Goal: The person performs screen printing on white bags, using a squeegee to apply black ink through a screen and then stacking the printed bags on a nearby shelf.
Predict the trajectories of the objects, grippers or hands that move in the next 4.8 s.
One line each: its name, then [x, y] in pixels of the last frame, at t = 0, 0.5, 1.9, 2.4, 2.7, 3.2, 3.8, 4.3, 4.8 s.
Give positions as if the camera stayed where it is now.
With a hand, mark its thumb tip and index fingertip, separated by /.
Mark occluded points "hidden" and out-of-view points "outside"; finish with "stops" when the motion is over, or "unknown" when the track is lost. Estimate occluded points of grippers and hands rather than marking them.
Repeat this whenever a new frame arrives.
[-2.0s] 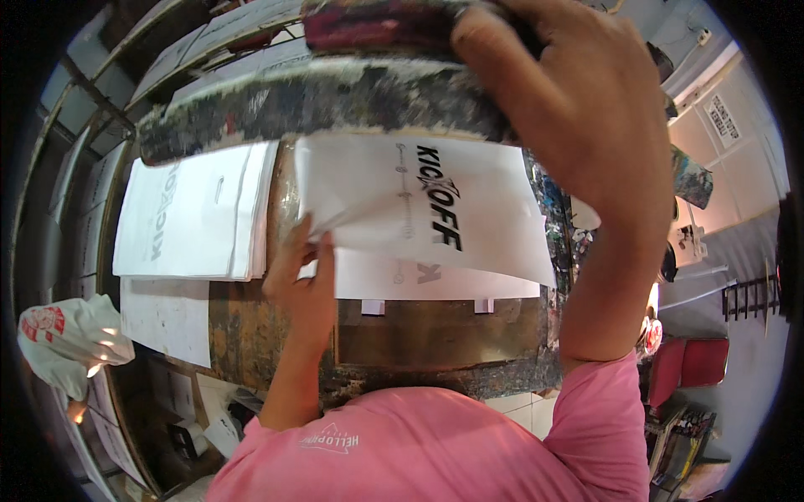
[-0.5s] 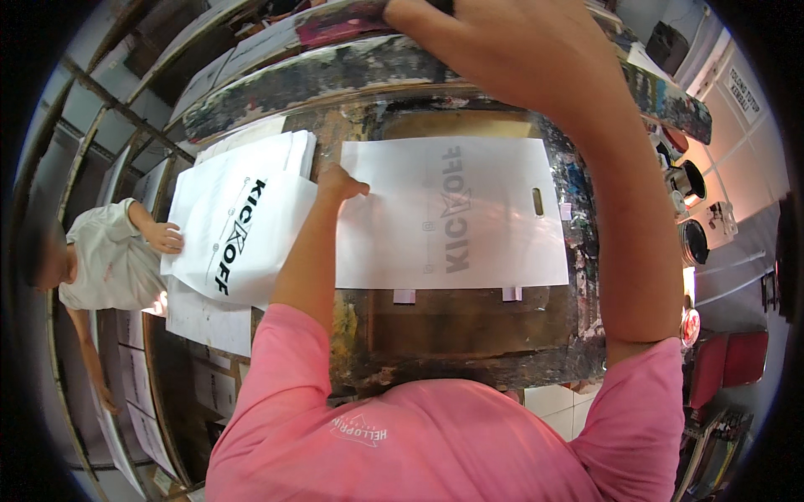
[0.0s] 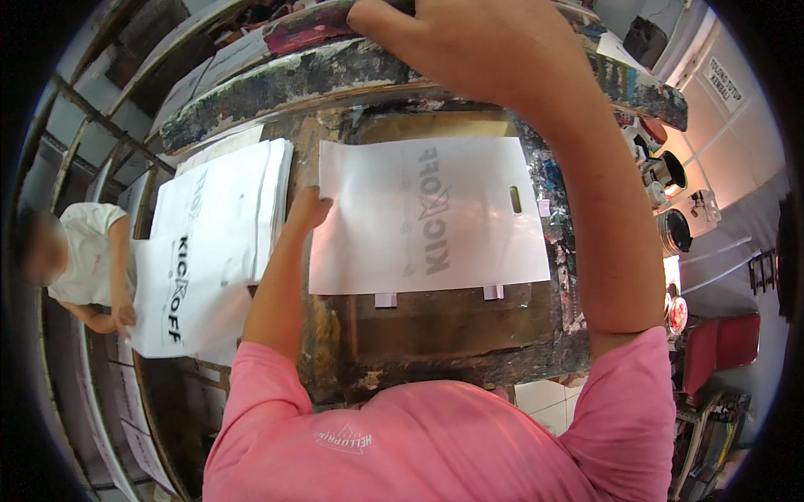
ink-stained screen printing frame: [421, 69] [419, 75] [376, 125] [424, 216] [429, 216] [429, 216] [428, 193] hidden hidden
wooden squeegee: [371, 18] [339, 35] hidden [438, 311] [432, 225] [420, 121] [436, 246] hidden hidden
left hand: [331, 196]/[318, 191] [328, 208]/[326, 205] [308, 242]/[296, 212] [294, 324]/[359, 324] [297, 343]/[357, 337] [295, 359]/[348, 341] [222, 351]/[302, 289] [390, 311]/[346, 275] [389, 304]/[346, 269]
right hand: outside/[434, 49] outside/[445, 43] [365, 21]/[431, 58] [426, 327]/[430, 303] [418, 242]/[422, 221] [400, 130]/[411, 122] [417, 259]/[441, 224] unknown

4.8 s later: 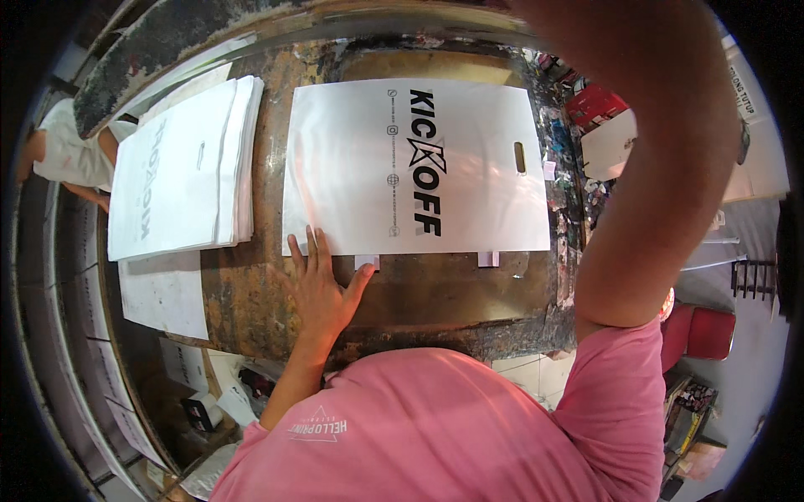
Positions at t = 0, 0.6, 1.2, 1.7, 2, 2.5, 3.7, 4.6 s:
ink-stained screen printing frame: hidden [381, 46] [413, 38] [418, 161] [418, 161] [418, 161] [319, 53] [323, 35]
wooden squeegee: hidden outside outside [428, 280] [420, 197] [417, 59] outside outside
white KICKOFF bag: [417, 166] [319, 181] [189, 218] [131, 232] [131, 232] [131, 232] hidden hidden
white KICKOFF bag: hidden [408, 173] [408, 173] [408, 173] [408, 173] [408, 173] [408, 173] [230, 220]
left hand: [371, 266]/[322, 226] [192, 233]/[175, 211] [139, 211]/[122, 196] [250, 298]/[323, 292] [252, 301]/[321, 306] [254, 311]/[320, 297] [379, 276]/[321, 236] [139, 246]/[126, 222]

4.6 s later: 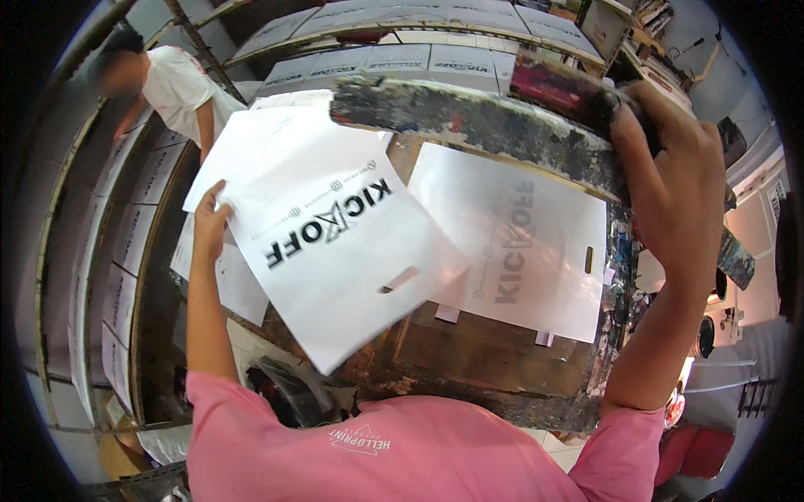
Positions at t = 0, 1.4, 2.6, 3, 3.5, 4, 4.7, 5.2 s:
ink-stained screen printing frame: [515, 132] [506, 244] [552, 179] [535, 110] [517, 137] [524, 228] [507, 244] [507, 244]
wooden squeegee: [597, 103] [524, 150] [598, 140] [579, 81] [601, 100] [552, 235] [519, 205] [526, 166]
white KICKOFF bag: [329, 232] [276, 172] [276, 172] hidden hidden hidden hidden hidden
white KICKOFF bag: [509, 241] [509, 241] [509, 241] [528, 231] [366, 228] [201, 365] stops
left hand: [228, 213]/[223, 185] [335, 318]/[398, 331] [436, 320]/[402, 276] [451, 256]/[427, 220] [243, 217]/[238, 191] [314, 324]/[383, 262] [341, 329]/[388, 340] [334, 349]/[385, 334]
right hand: [620, 112]/[635, 95] [507, 151]/[518, 146] [620, 147]/[638, 164] [622, 104]/[639, 114] [622, 117]/[632, 94] [556, 255]/[601, 174] [501, 213]/[511, 201] [506, 167]/[520, 162]

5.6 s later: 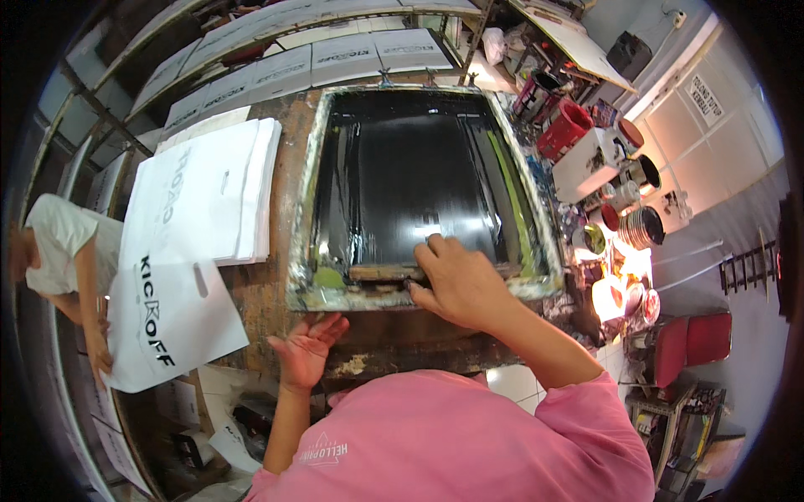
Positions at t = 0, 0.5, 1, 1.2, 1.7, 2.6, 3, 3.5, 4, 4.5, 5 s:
ink-stained screen printing frame: [421, 195] [406, 129] [359, 60] [364, 91] [377, 91] [413, 199] [413, 199] [413, 199] [426, 179] [386, 101] [378, 99]
wooden squeegee: [430, 274] [407, 74] [405, 30] [404, 15] [409, 33] [420, 266] [408, 129] [397, 141] [433, 255] hidden hidden
white KICKOFF bag: [381, 246] [381, 246] [407, 185] [399, 194] [234, 230] [210, 218] stops
left hand: [261, 343]/[319, 309] [372, 290]/[326, 248] [366, 224]/[332, 194] [305, 232]/[284, 211] [143, 259]/[133, 237] [294, 320]/[340, 317] [288, 335]/[331, 323] [281, 340]/[329, 320] [239, 330]/[302, 289] [373, 297]/[325, 261] [331, 222]/[305, 198]
right hand: [411, 287]/[428, 261] [414, 74]/[443, 59] [427, 7]/[458, 15] [426, 13]/[454, 15] [432, 30]/[458, 10] [413, 287]/[407, 258] [395, 142]/[402, 131] [382, 152]/[388, 141] [414, 267]/[429, 243] [410, 31]/[457, 61] unknown

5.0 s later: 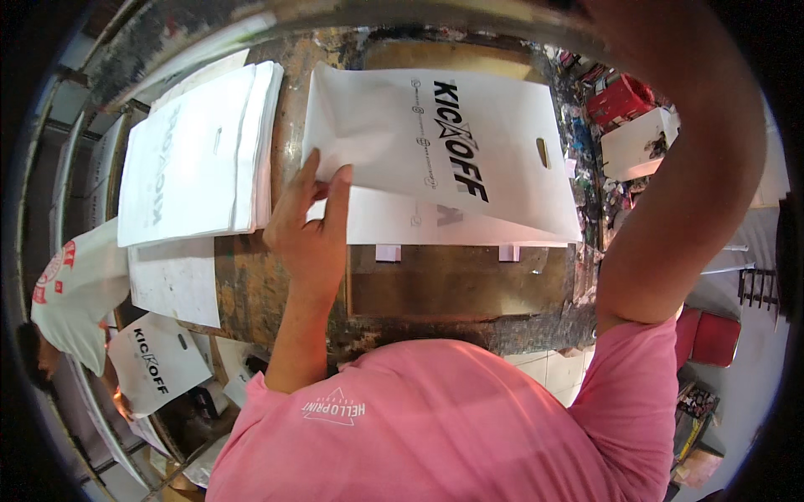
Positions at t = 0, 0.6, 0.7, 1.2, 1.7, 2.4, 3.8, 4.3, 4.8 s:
ink-stained screen printing frame: [401, 38] [387, 34] [385, 33] [426, 141] [439, 151] [439, 151] [382, 8] [393, 24] [421, 27]
wooden squeegee: hidden outside outside [465, 242] [442, 187] [441, 81] outside outside outside
white KICKOFF bag: [442, 148] [249, 215] [222, 203] [199, 190] [199, 190] [199, 190] [199, 190] [199, 190] hidden
white KICKOFF bag: [408, 223] [408, 223] [408, 223] hidden hidden hidden [433, 156] [337, 174] [199, 171]
left hand: [340, 191]/[307, 163] [141, 229]/[128, 201] [128, 220]/[112, 197] [252, 301]/[321, 258] [282, 296]/[338, 291] [272, 319]/[328, 294] [393, 233]/[346, 192] [211, 232]/[188, 208] [143, 189]/[124, 175]

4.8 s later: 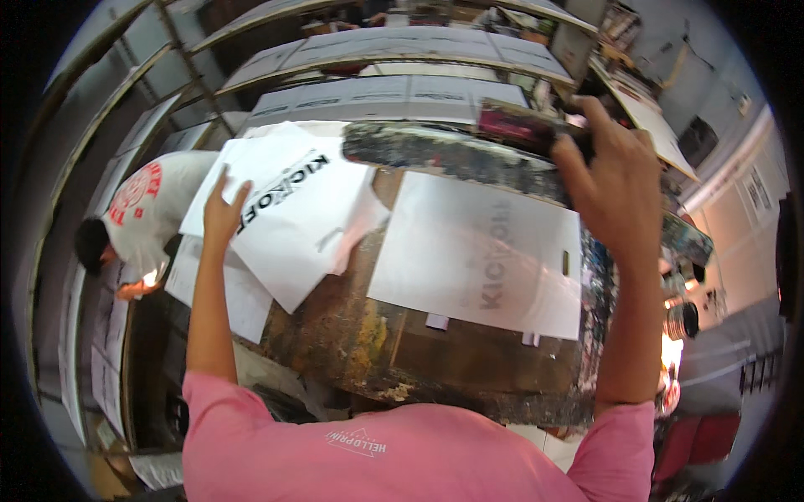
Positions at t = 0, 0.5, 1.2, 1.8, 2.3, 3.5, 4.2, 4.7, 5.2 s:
ink-stained screen printing frame: [502, 157] [494, 253] [494, 253] [494, 253] [531, 238] [488, 140] [501, 188] [483, 254] [483, 254]
wooden squeegee: [553, 132] [484, 343] [498, 178] [490, 302] [556, 226] [542, 92] [545, 181] [481, 343] [494, 190]
white KICKOFF bag: [484, 254] [484, 254] [484, 254] [484, 254] [484, 254] [405, 252] [280, 200] stops
left hand: [245, 195]/[230, 174] [343, 319]/[390, 337] [326, 346]/[381, 350] [326, 340]/[383, 340] [333, 305]/[389, 260] [291, 250]/[277, 226] [373, 299]/[392, 236] [357, 323]/[403, 336] [335, 341]/[388, 348]
right hand: [563, 145]/[581, 114] [467, 355]/[472, 331] [482, 181]/[489, 175] [467, 303]/[483, 289] [513, 229]/[542, 220] [571, 102]/[581, 91] [561, 197]/[583, 134] [474, 354]/[477, 328] [481, 197]/[488, 185]

